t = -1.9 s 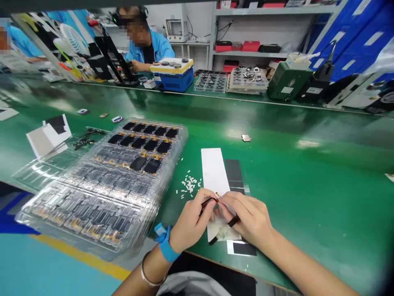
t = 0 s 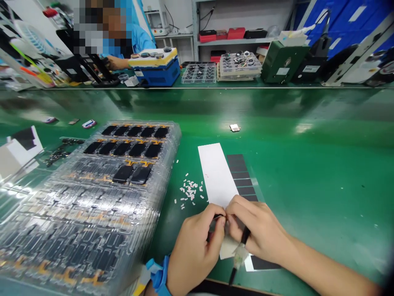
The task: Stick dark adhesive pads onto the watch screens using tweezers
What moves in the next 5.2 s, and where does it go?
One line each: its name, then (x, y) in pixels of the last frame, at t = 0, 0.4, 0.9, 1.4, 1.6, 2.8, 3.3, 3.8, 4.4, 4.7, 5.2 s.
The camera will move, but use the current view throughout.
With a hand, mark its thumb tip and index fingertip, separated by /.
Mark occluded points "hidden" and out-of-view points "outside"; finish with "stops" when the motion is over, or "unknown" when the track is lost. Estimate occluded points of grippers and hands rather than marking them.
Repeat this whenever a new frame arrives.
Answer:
black tweezers with taped handle: (242, 247) (214, 186) (232, 186) (240, 207) (238, 207) (268, 189) (279, 230) (270, 229) (288, 255) stops
black watch screen with ribbon cable: (219, 219) (225, 231) (212, 220) (211, 216) (210, 216) (212, 216) (222, 248) (221, 240) (221, 228) stops
left hand: (221, 220)/(226, 226) (229, 232)/(234, 235) (216, 217)/(218, 220) (213, 213)/(212, 216) (212, 214)/(212, 215) (211, 209)/(210, 217) (225, 273)/(233, 278) (234, 279)/(234, 278) (214, 217)/(221, 221) stops
right hand: (233, 214)/(232, 225) (212, 189)/(212, 192) (212, 189)/(219, 196) (218, 212)/(221, 222) (219, 212)/(221, 222) (251, 192)/(236, 209) (248, 230)/(245, 227) (240, 229)/(240, 230) (253, 238)/(263, 241) stops

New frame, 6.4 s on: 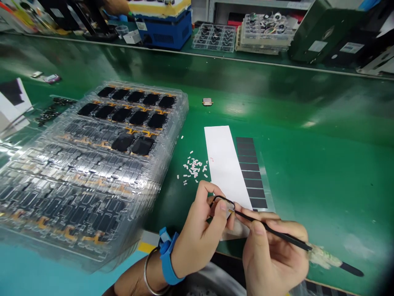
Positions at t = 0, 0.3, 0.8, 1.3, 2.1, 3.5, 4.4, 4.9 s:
black tweezers with taped handle: (295, 241) (315, 248) (328, 229) (326, 230) (378, 284) (334, 258) (331, 264) (330, 264)
black watch screen with ribbon cable: (223, 207) (225, 209) (270, 224) (270, 221) (278, 226) (267, 205) stops
small dark adhesive pad: hidden hidden (267, 215) (268, 215) (278, 230) hidden hidden hidden
left hand: (224, 201)/(223, 206) (232, 204)/(222, 203) (255, 224)/(261, 224) (255, 223)/(258, 223) (252, 218)/(268, 202) (251, 212)/(260, 184) stops
right hand: (255, 222)/(269, 226) (274, 225)/(295, 231) (284, 220)/(285, 218) (280, 220)/(280, 218) (305, 247)/(342, 262) (278, 228)/(306, 236) (276, 232)/(302, 240) (274, 233)/(300, 241)

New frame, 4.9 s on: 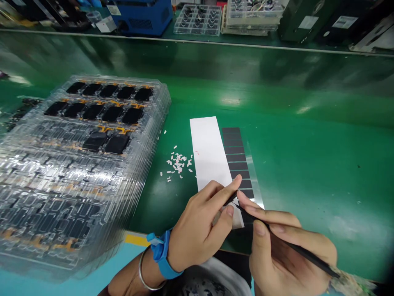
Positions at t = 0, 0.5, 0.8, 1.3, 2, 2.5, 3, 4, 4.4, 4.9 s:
black tweezers with taped handle: (305, 253) (308, 257) (307, 259) (320, 246) (269, 83) (249, 124) (222, 246) (216, 227) (225, 185) (201, 161)
black watch screen with ribbon cable: (231, 200) (229, 204) (229, 203) (228, 201) (257, 95) (236, 92) stops
black watch screen with ribbon cable: (95, 141) (95, 141) (95, 141) (95, 141) (95, 141) (93, 137) (194, 211) (195, 200) (199, 206) (198, 199)
left hand: (231, 206)/(242, 176) (230, 204)/(244, 181) (229, 205)/(244, 179) (226, 205)/(241, 186) (153, 283)/(183, 243) (97, 132)/(96, 138) (186, 214)/(201, 215) (205, 196)/(207, 200) (209, 206)/(210, 210) (201, 201)/(203, 201)
right hand: (254, 224)/(274, 232) (259, 223)/(282, 233) (253, 224)/(276, 235) (284, 222)/(286, 227) (256, 82)/(272, 96) (247, 124)/(256, 126) (217, 212)/(215, 209) (212, 199)/(204, 196) (212, 178)/(211, 184) (194, 164)/(188, 165)

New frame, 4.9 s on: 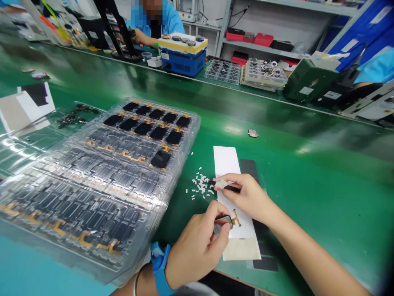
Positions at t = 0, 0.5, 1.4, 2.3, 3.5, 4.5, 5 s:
black tweezers with taped handle: (227, 187) (253, 208) (249, 222) (320, 255) (312, 270) (304, 267) (343, 285)
black watch screen with ribbon cable: (223, 222) (217, 219) (218, 218) hidden (239, 231) (238, 233) (236, 234)
left hand: (226, 225)/(228, 224) (222, 214)/(219, 218) (221, 215)/(219, 214) (244, 271)/(249, 281) (239, 221)/(240, 225) (239, 220)/(239, 227) (247, 226)/(235, 226)
right hand: (220, 188)/(214, 188) (228, 216)/(229, 231) (228, 217)/(225, 222) (282, 246)/(283, 247) (280, 248)/(291, 256) (273, 246)/(284, 253) (305, 258)/(304, 257)

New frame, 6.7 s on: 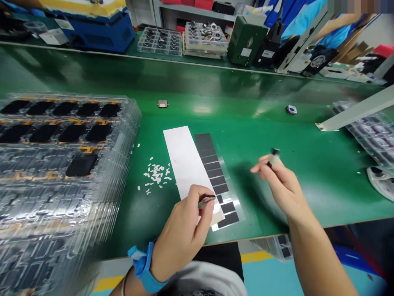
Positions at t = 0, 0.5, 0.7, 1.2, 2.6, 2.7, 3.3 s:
black tweezers with taped handle: (272, 160) (259, 184) (259, 184) (259, 183) (281, 184) (285, 186) (268, 215)
black watch screen with ribbon cable: (207, 200) (214, 204) (214, 204) (214, 207) (211, 206) (213, 205) (204, 204)
small dark adhesive pad: hidden (228, 195) (228, 194) (227, 194) (221, 199) (221, 199) hidden
left hand: (210, 202)/(214, 198) (215, 205)/(220, 206) (215, 206)/(221, 205) (214, 208)/(221, 206) (214, 207)/(221, 205) (215, 206)/(223, 200) (207, 204)/(220, 190)
right hand: (261, 166)/(251, 171) (237, 191)/(239, 192) (237, 190)/(237, 192) (237, 189)/(237, 190) (255, 184)/(259, 184) (258, 187)/(263, 186) (243, 206)/(251, 208)

